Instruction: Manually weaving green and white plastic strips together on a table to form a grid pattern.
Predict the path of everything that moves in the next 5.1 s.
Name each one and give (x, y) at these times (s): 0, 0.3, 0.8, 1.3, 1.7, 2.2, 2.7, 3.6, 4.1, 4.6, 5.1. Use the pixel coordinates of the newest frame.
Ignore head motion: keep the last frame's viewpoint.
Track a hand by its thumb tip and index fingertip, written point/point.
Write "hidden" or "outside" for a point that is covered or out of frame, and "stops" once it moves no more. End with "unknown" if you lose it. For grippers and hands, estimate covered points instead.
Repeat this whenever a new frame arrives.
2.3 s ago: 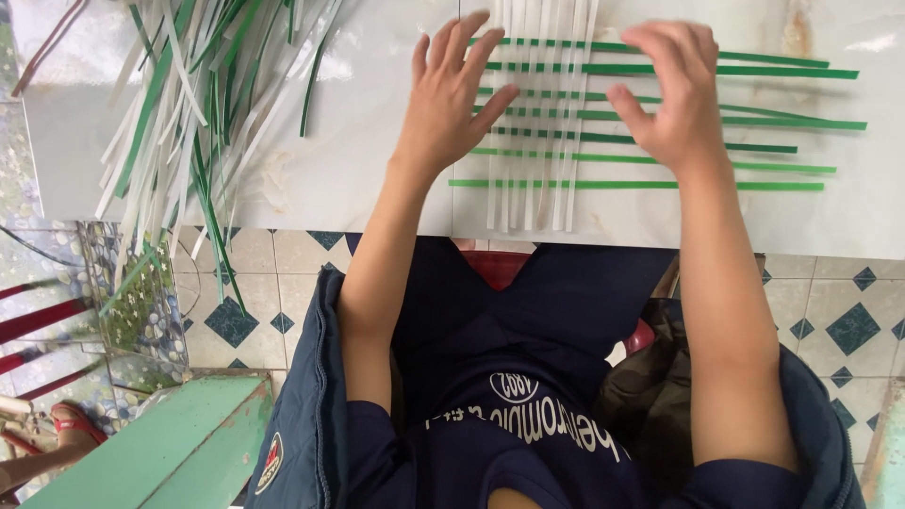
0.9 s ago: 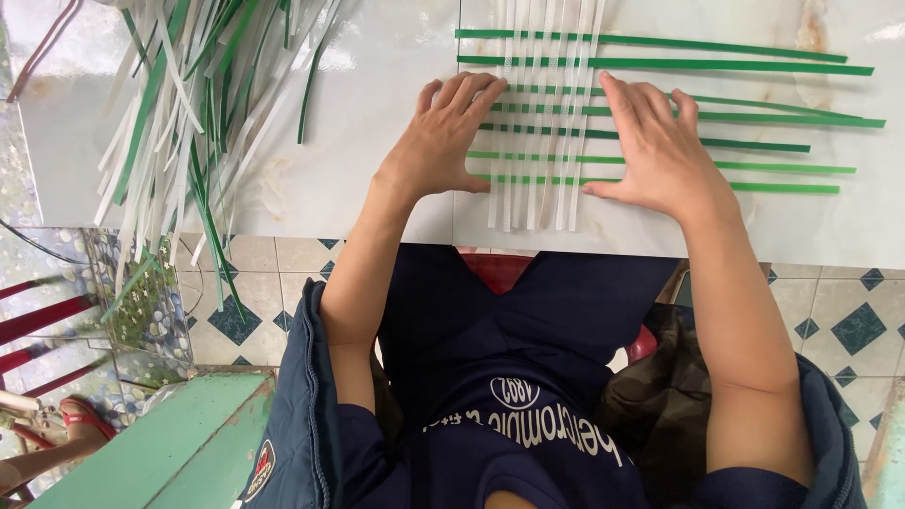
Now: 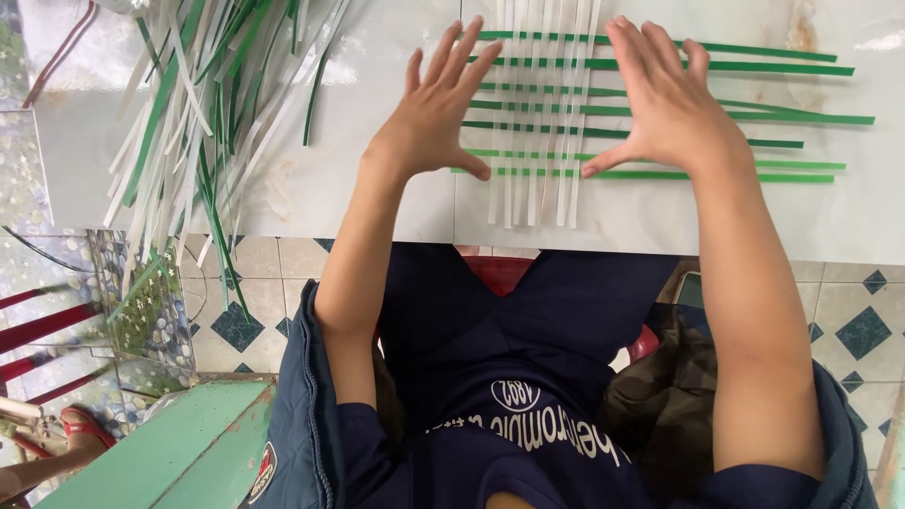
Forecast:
left hand: (490, 185)/(499, 46) (482, 185)/(515, 43) (483, 184)/(514, 46) (486, 187)/(508, 51) (489, 186)/(505, 56) (492, 179)/(500, 49) (493, 163)/(498, 49) (486, 189)/(499, 51) (484, 191)/(498, 65) (484, 191)/(496, 74) (485, 191)/(494, 79)
right hand: (586, 182)/(607, 29) (586, 188)/(593, 38) (585, 183)/(589, 40) (584, 186)/(593, 44) (584, 186)/(592, 51) (586, 185)/(594, 50) (583, 161)/(602, 48) (583, 186)/(600, 45) (582, 187)/(596, 68) (582, 187)/(598, 79) (582, 186)/(600, 80)

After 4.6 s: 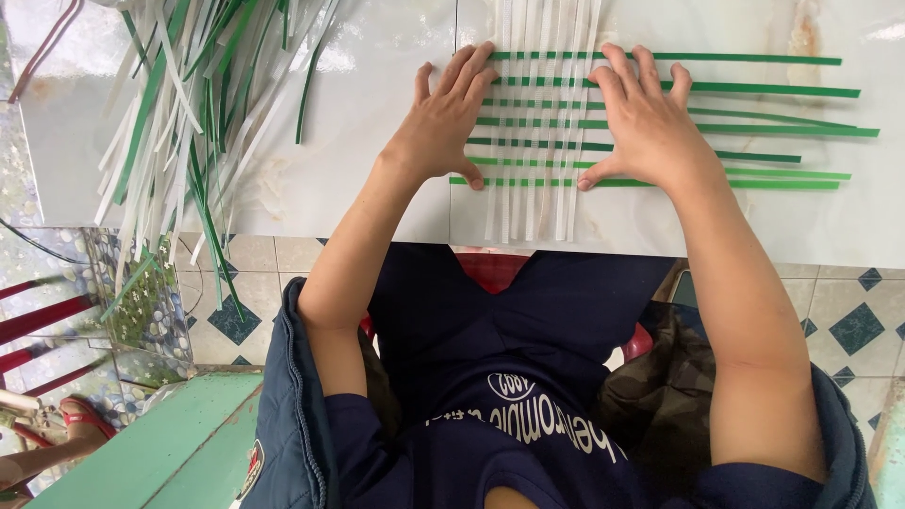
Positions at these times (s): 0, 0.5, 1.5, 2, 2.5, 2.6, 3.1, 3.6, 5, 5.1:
right hand: (579, 194)/(596, 84) (579, 192)/(598, 86) (578, 190)/(594, 77) (579, 191)/(594, 82) (580, 192)/(594, 71) (581, 190)/(593, 67) (581, 190)/(592, 57) stops

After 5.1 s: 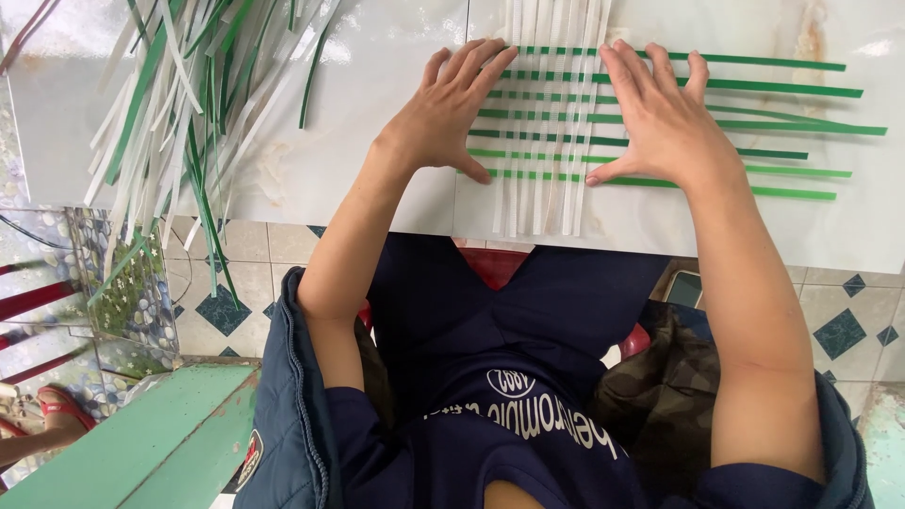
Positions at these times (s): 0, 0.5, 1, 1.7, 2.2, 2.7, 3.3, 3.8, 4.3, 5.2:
woven grid of green and white strips: (598, 116) (598, 115) (598, 115) (596, 116) (589, 96) stops
white plastic strip: hidden hidden hidden hidden hidden hidden hidden (291, 36) (441, 27) (631, 71)
left hand: (490, 188)/(513, 52) (491, 192)/(507, 52) (484, 200)/(431, 111) (497, 180)/(467, 106) (471, 155)/(457, 89) (322, 117)/(317, 96) (351, 89)/(320, 45) (284, 89)/(284, 72) (406, 115)/(420, 90) (570, 99)/(571, 58)
right hand: (588, 188)/(605, 46) (595, 193)/(616, 47) (576, 190)/(624, 126) (557, 183)/(594, 137) (557, 154)/(585, 116) (560, 151)/(583, 112) (561, 148)/(583, 111) (561, 146)/(584, 111) (586, 162)/(595, 138) (615, 169)/(605, 180)

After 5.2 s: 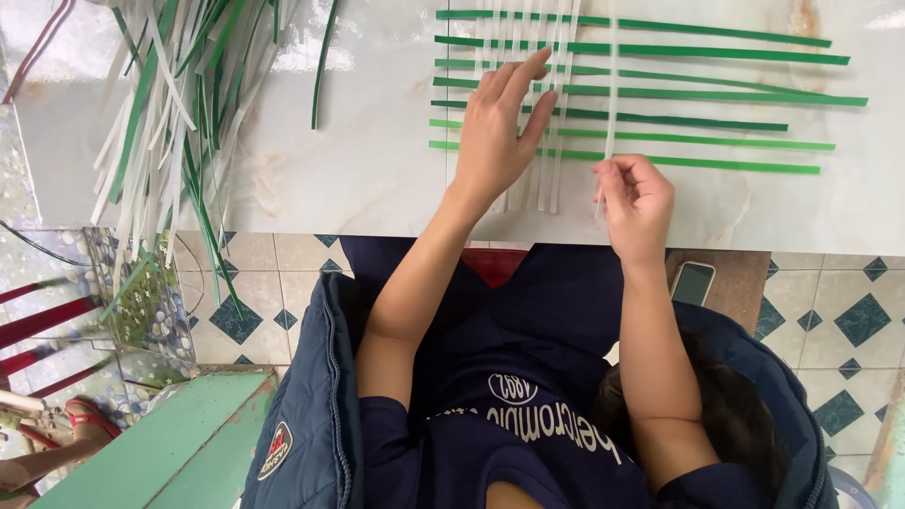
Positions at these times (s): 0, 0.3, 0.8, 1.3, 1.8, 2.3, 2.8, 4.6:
white plastic strip: (614, 64) (634, 63) (600, 64) (580, 71) (572, 72) (571, 71) (583, 68) hidden
left hand: (552, 97)/(549, 55) (528, 125)/(532, 89) (525, 133)/(530, 94) (527, 132)/(529, 99) (526, 131)/(529, 100) (526, 132)/(530, 102) (526, 132)/(530, 103) (571, 85)/(583, 40)
right hand: (603, 164)/(595, 176) (609, 165)/(600, 170) (593, 144)/(595, 147) (577, 156)/(579, 138) (560, 168)/(567, 156) (557, 168)/(565, 156) (574, 177)/(575, 150) unknown

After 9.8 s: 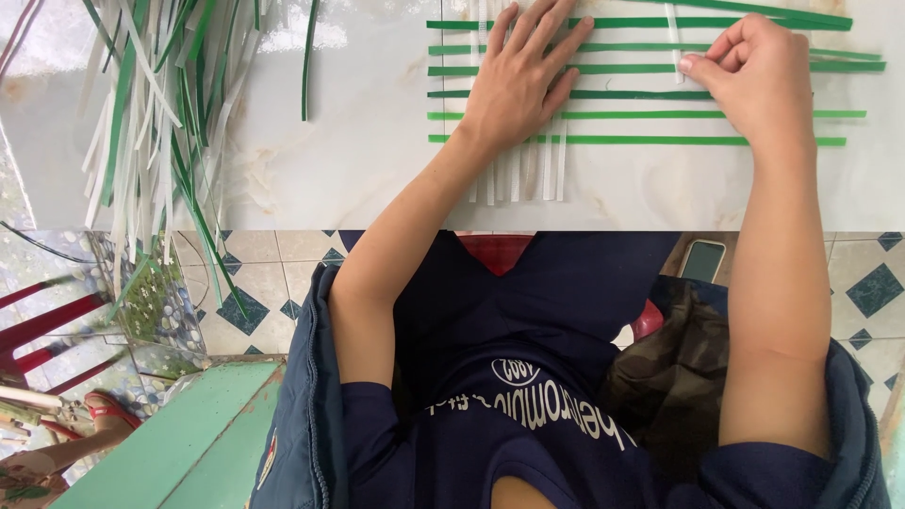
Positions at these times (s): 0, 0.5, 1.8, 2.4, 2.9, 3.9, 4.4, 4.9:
white plastic strip: (672, 28) (660, 35) (665, 29) (668, 31) (663, 5) (664, 13) (667, 20) (668, 23)
right hand: (682, 61)/(715, 67) (664, 69)/(713, 66) (682, 104)/(691, 105) (683, 102)/(691, 114) (676, 102)/(689, 114) (693, 107)/(698, 116) stops

